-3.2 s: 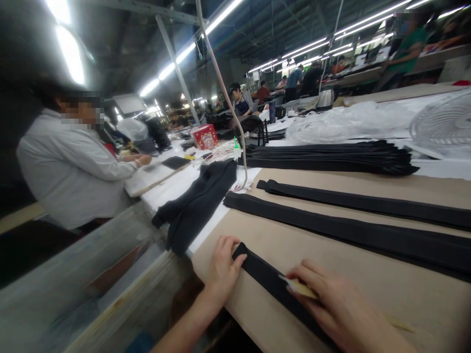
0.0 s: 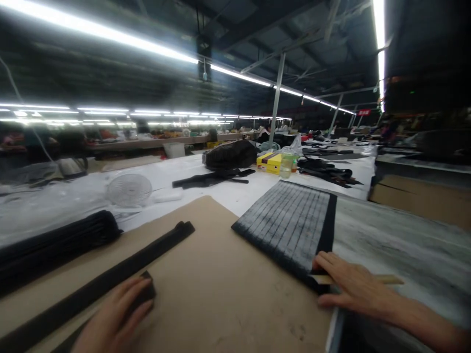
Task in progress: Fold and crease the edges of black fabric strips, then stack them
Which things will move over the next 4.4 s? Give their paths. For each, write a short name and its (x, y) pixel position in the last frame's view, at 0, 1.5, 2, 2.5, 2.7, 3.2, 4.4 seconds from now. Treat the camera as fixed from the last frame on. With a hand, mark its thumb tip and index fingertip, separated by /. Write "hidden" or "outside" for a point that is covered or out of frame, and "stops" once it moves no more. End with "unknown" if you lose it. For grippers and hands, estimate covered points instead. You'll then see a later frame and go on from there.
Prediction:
flat bamboo creasing stick: (357, 279) hidden outside outside (155, 299) (143, 291) (125, 282)
black fabric strip with gray glued edge: (328, 230) hidden outside hidden hidden hidden hidden
left hand: (144, 301)/(151, 282) (367, 311)/(326, 266) outside unknown

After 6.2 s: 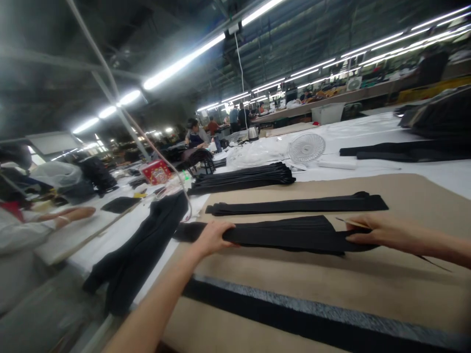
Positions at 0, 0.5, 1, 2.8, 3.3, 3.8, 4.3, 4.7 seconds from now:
flat bamboo creasing stick: (394, 243) (450, 292) outside hidden outside outside outside outside
black fabric strip with gray glued edge: (309, 319) (309, 319) (309, 319) (309, 319) (344, 315) (381, 328) (390, 329) (411, 338)
plain black fabric strip: (287, 237) (317, 255) (342, 331) (294, 321) (359, 332) (411, 346) (427, 352) outside
left hand: (236, 238)/(235, 228) (219, 248)/(218, 239) (211, 283)/(206, 282) (204, 289)/(198, 288) (264, 328)/(282, 306) outside/(347, 338) outside/(364, 348) outside/(356, 350)

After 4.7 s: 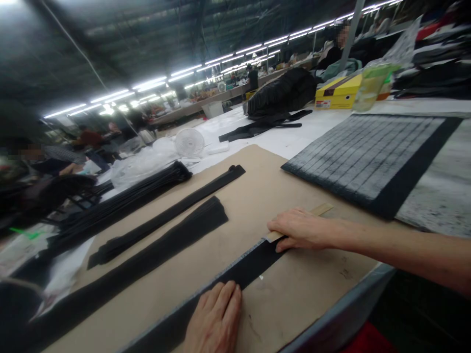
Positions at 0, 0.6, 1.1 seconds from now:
flat bamboo creasing stick: (298, 223) (306, 213) (314, 211)
black fabric strip with gray glued edge: (221, 276) (228, 270) (236, 262)
plain black fabric strip: (224, 281) (231, 277) (238, 269)
left hand: (233, 309)/(240, 289) (248, 299)/(254, 273) (255, 291)/(258, 276)
right hand: (278, 249)/(280, 238) (288, 236)/(288, 230) (292, 234)/(292, 224)

